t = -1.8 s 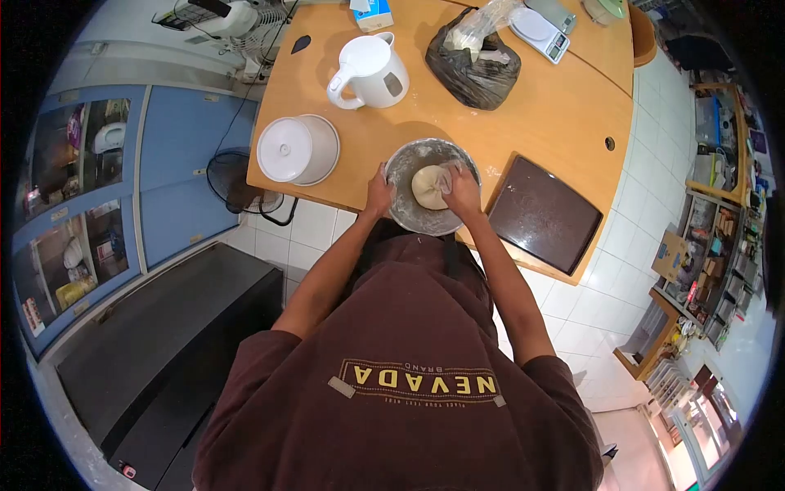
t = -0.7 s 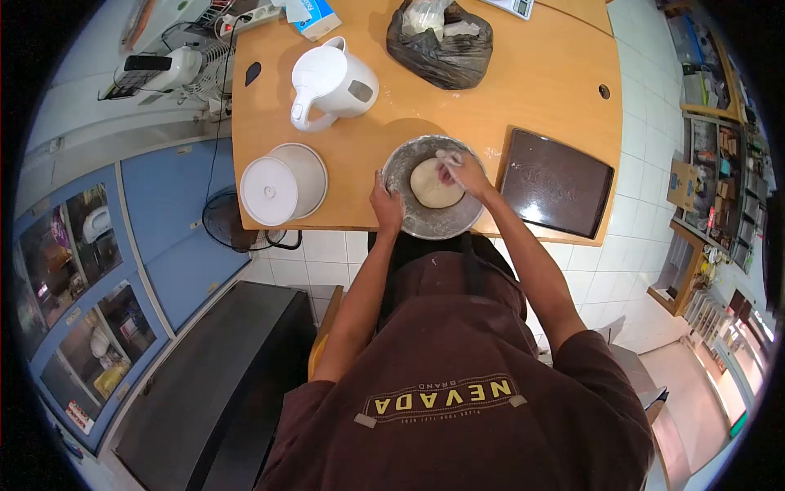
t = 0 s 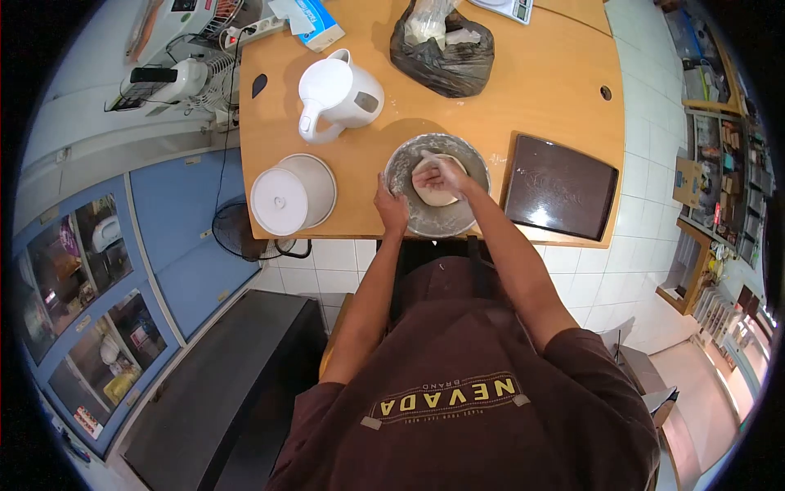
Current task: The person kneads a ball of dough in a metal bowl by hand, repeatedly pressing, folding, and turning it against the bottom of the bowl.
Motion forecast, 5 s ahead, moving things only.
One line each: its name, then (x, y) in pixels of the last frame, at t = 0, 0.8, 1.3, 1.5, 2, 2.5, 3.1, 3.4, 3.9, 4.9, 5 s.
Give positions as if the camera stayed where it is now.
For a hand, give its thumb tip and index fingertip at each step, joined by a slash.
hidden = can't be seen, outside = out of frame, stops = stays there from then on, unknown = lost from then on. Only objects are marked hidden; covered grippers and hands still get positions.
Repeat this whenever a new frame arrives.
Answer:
ball of dough: (438, 180) (435, 172) (433, 171) (433, 172) (432, 172) (431, 172) (428, 170) (428, 172) (424, 173) (424, 184) (426, 184)
right hand: (423, 153)/(416, 175) (417, 190)/(424, 157) (423, 207)/(424, 172) (420, 203)/(424, 176) (425, 215)/(425, 182) (422, 203)/(416, 168) (421, 210)/(414, 175) (436, 202)/(435, 170) (422, 189)/(425, 161) (431, 178)/(413, 152) (434, 182)/(418, 155)

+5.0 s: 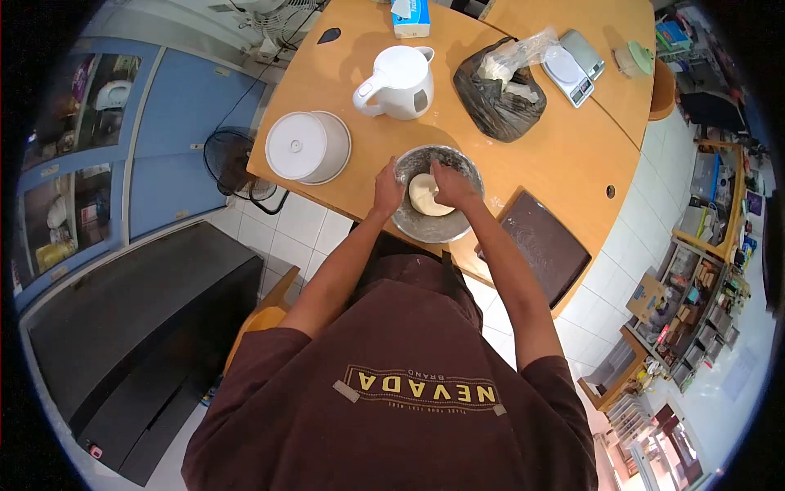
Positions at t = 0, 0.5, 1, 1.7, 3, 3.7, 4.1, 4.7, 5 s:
left hand: (400, 182)/(394, 155) (403, 185)/(405, 159) (406, 186)/(405, 158) (403, 191)/(400, 165) (408, 189)/(407, 162) (406, 191)/(405, 168) (417, 169)/(419, 147) stops
right hand: (438, 196)/(435, 167) (438, 209)/(437, 189) (437, 241)/(432, 213) (417, 211)/(426, 180) (433, 199)/(445, 181) (418, 213)/(430, 173) (415, 193)/(453, 185) (414, 216)/(429, 183) (409, 210)/(426, 177)

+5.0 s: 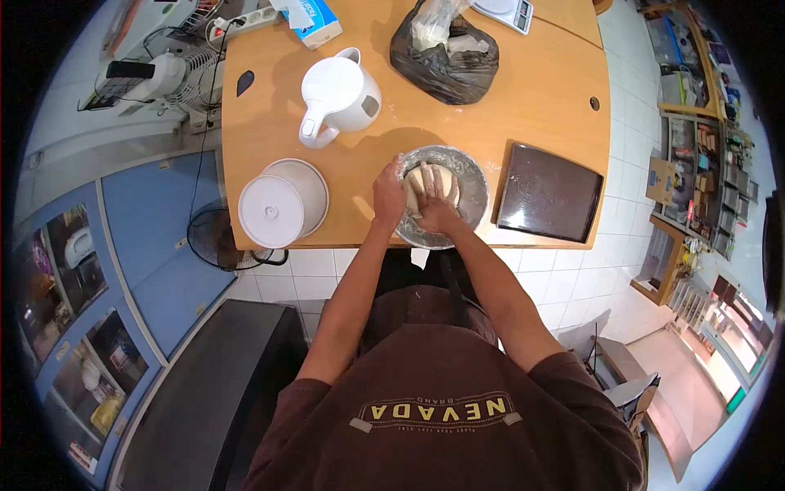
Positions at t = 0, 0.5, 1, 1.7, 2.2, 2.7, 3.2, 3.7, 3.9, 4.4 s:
right hand: (412, 216)/(412, 176) (409, 224)/(415, 190) (419, 221)/(421, 193) (436, 202)/(438, 179) (411, 204)/(423, 172) (428, 209)/(438, 170) (427, 199)/(438, 166) (415, 209)/(423, 168) (434, 191)/(428, 172) (423, 209)/(441, 169)

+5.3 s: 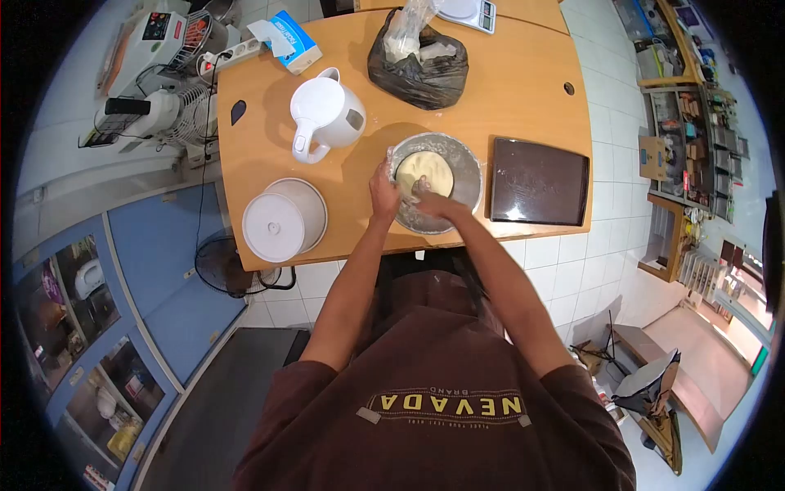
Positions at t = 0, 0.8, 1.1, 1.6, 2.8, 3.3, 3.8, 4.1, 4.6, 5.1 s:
right hand: (412, 209)/(413, 196) (422, 209)/(433, 181) (411, 224)/(423, 200) (413, 220)/(419, 195) (416, 222)/(415, 185) (420, 202)/(420, 184) (413, 209)/(401, 172) (417, 219)/(405, 183) (419, 221)/(406, 192) (426, 222)/(429, 187)

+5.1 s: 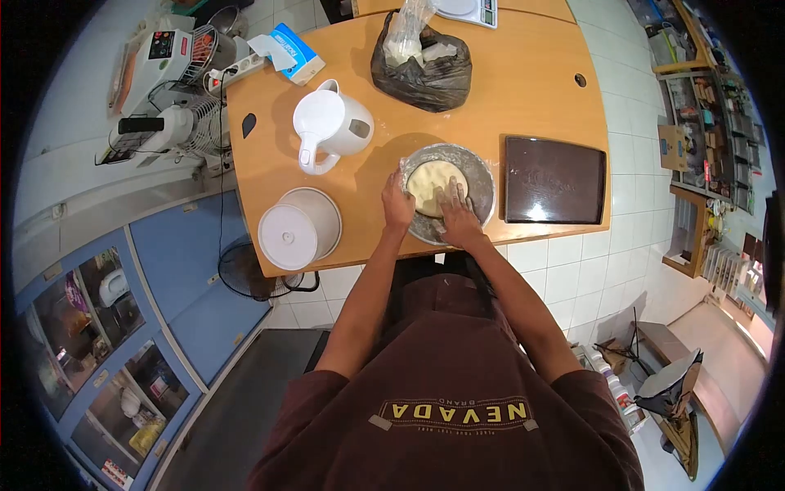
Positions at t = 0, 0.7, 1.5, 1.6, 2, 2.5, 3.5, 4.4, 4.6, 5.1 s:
ball of dough: (437, 188) (437, 188) (433, 189) (433, 191) (431, 194) (439, 203) (439, 201) (441, 197) (437, 200) (461, 201)
right hand: (439, 227)/(440, 191) (430, 212)/(434, 178) (441, 191)/(454, 164) (439, 190)/(453, 165) (438, 203)/(445, 178) (427, 242)/(429, 212) (420, 233)/(429, 199) (422, 208)/(419, 183) (433, 208)/(426, 187) (473, 202)/(467, 177)

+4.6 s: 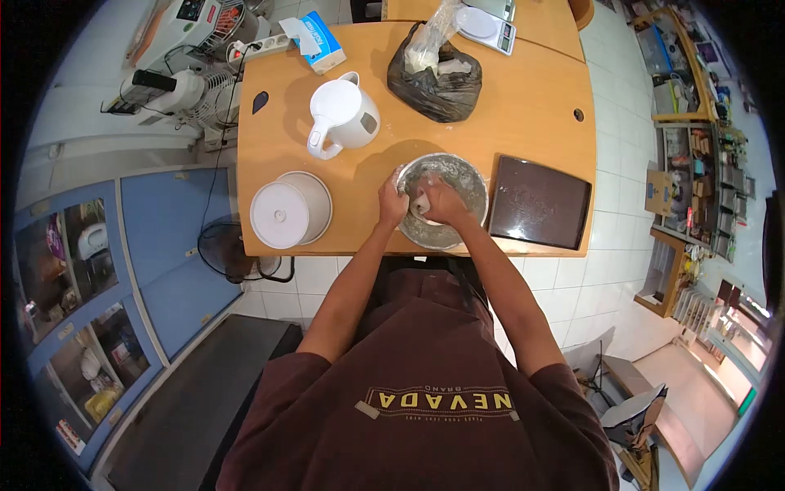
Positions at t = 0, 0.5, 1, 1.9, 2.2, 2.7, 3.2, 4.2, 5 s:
ball of dough: (428, 203) (451, 207) (447, 213) (437, 200) (434, 209) (431, 204) (429, 206) (431, 198) (444, 207)
right hand: (424, 210)/(420, 190) (462, 210)/(460, 185) (443, 232)/(444, 199) (427, 224)/(429, 188) (441, 220)/(441, 177) (438, 214)/(426, 181) (428, 230)/(431, 192) (423, 191)/(436, 189) (431, 220)/(439, 205)

